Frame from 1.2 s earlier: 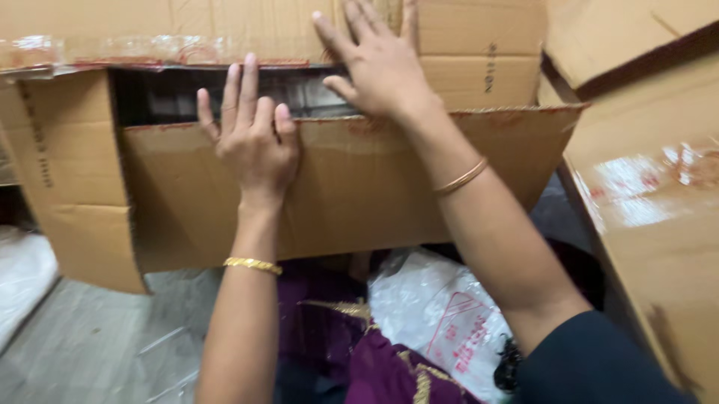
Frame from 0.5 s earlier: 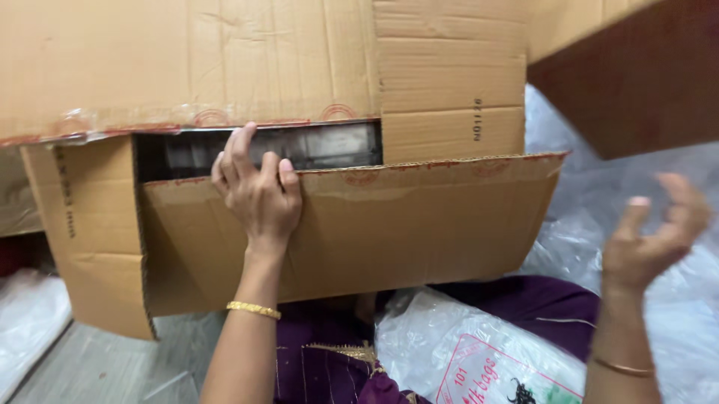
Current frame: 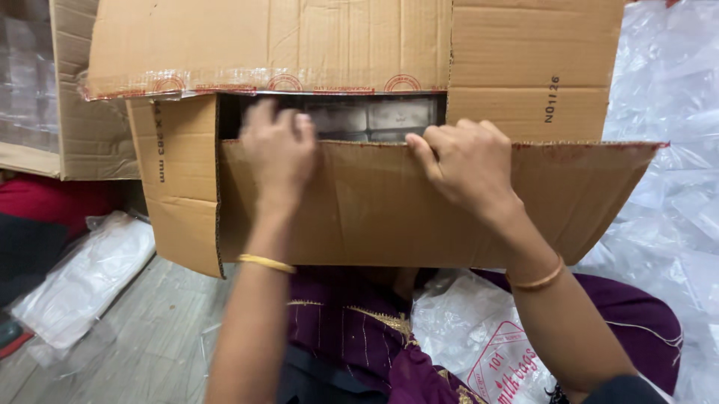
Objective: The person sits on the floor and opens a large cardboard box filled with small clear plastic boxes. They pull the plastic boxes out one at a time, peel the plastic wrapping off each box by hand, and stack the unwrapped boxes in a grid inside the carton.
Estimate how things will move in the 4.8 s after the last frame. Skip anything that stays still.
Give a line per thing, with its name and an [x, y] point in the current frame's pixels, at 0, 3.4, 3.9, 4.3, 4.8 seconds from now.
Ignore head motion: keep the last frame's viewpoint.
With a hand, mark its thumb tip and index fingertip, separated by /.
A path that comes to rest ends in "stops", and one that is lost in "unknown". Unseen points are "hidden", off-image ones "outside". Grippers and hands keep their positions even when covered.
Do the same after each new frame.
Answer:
large cardboard carton: [359, 129] [412, 174] [404, 163] [391, 158] [374, 152]
right hand: [405, 135]/[431, 151] [592, 223]/[607, 224] [588, 201]/[627, 182] [577, 264]/[605, 222] [562, 307]/[558, 306]

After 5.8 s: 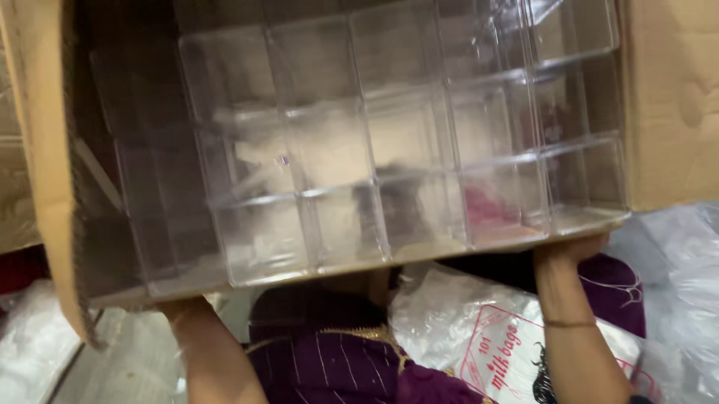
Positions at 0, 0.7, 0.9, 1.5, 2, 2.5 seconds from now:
large cardboard carton: [348, 129] [355, 209] [377, 208] [405, 245] [481, 256] [451, 296]
left hand: [121, 242]/[130, 241] [198, 313]/[202, 314] [292, 349]/[294, 336] outside/[408, 379] outside outside
right hand: [610, 205]/[594, 186] [588, 307]/[588, 308] [653, 308]/[675, 300] [654, 267]/[658, 243] outside outside

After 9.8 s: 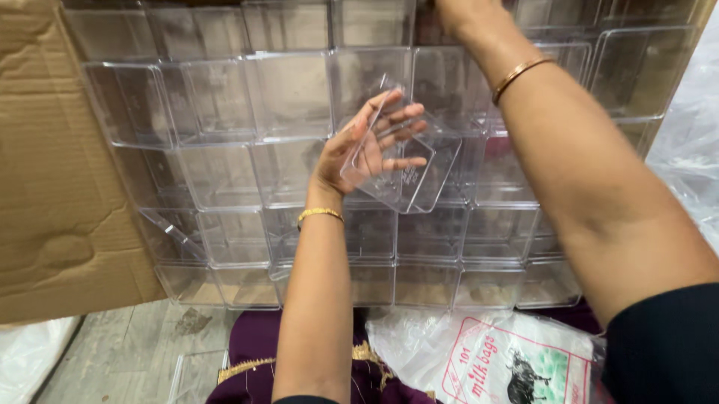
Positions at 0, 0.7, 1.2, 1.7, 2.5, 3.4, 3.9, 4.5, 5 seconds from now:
small clear plastic box: [402, 151] [400, 153] [439, 209] [443, 258] [446, 261] [463, 259] [487, 275] [519, 244] [553, 95]
clear plastic lid: hidden [467, 122] [470, 213] [468, 262] [473, 265] [486, 262] [499, 272] [482, 227] [523, 87]
left hand: [358, 120]/[396, 93] [365, 105]/[393, 83] [437, 184]/[457, 155] [425, 225]/[444, 203] [423, 223]/[440, 211] [456, 223]/[464, 219] [498, 266]/[485, 236] [469, 126]/[454, 105] unknown
right hand: [426, 18]/[422, 3] [473, 173]/[485, 164] [435, 271]/[478, 226] [435, 325]/[490, 218] [437, 332]/[501, 218] [437, 312]/[506, 214] [477, 321]/[493, 228] [506, 284]/[545, 228] [538, 145]/[595, 63]

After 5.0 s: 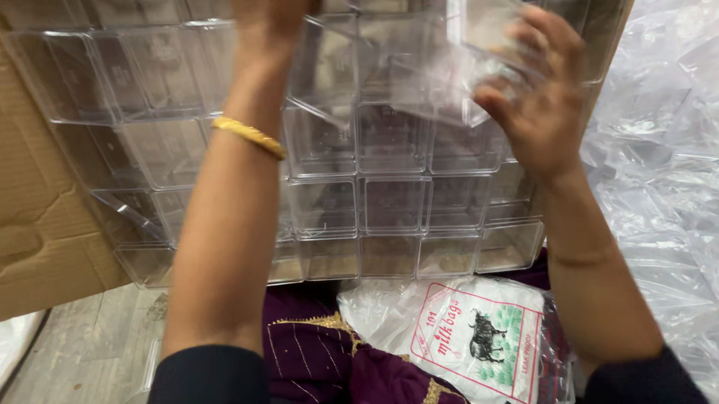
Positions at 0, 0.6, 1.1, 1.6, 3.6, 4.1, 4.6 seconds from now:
small clear plastic box: hidden [299, 80] [322, 112] [386, 184] hidden [372, 2] hidden
clear plastic lid: [381, 149] [381, 149] [400, 197] [432, 172] hidden hidden hidden
right hand: [481, 108]/[534, 26] [406, 97]/[414, 58] [443, 193]/[450, 170] [421, 217]/[443, 185] unknown

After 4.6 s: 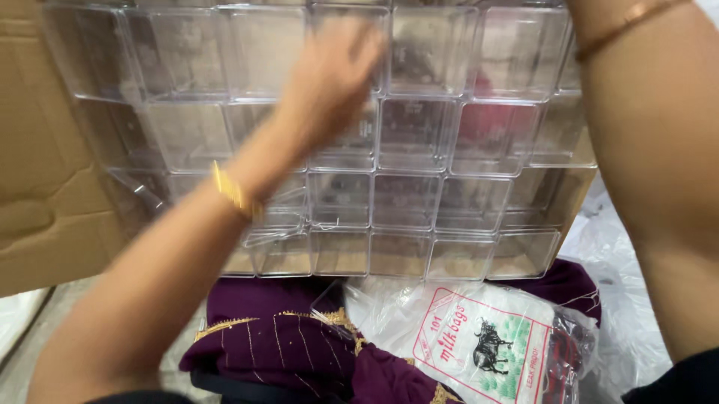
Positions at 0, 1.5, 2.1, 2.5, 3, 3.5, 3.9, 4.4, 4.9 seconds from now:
small clear plastic box: hidden hidden hidden hidden [450, 181] [416, 213] [392, 205] [415, 221] [440, 234]
clear plastic lid: hidden hidden hidden hidden [464, 187] [437, 216] [488, 215] [444, 226] [457, 235]
left hand: [369, 85]/[381, 31] [314, 263]/[322, 262] [324, 282]/[326, 295] [337, 321]/[351, 324] [431, 164]/[419, 106] [401, 187]/[404, 143] [363, 180]/[380, 159] [390, 195]/[408, 179] [418, 207]/[434, 167]
right hand: [427, 42]/[461, 25] [419, 143]/[429, 120] [406, 33]/[434, 3] unknown

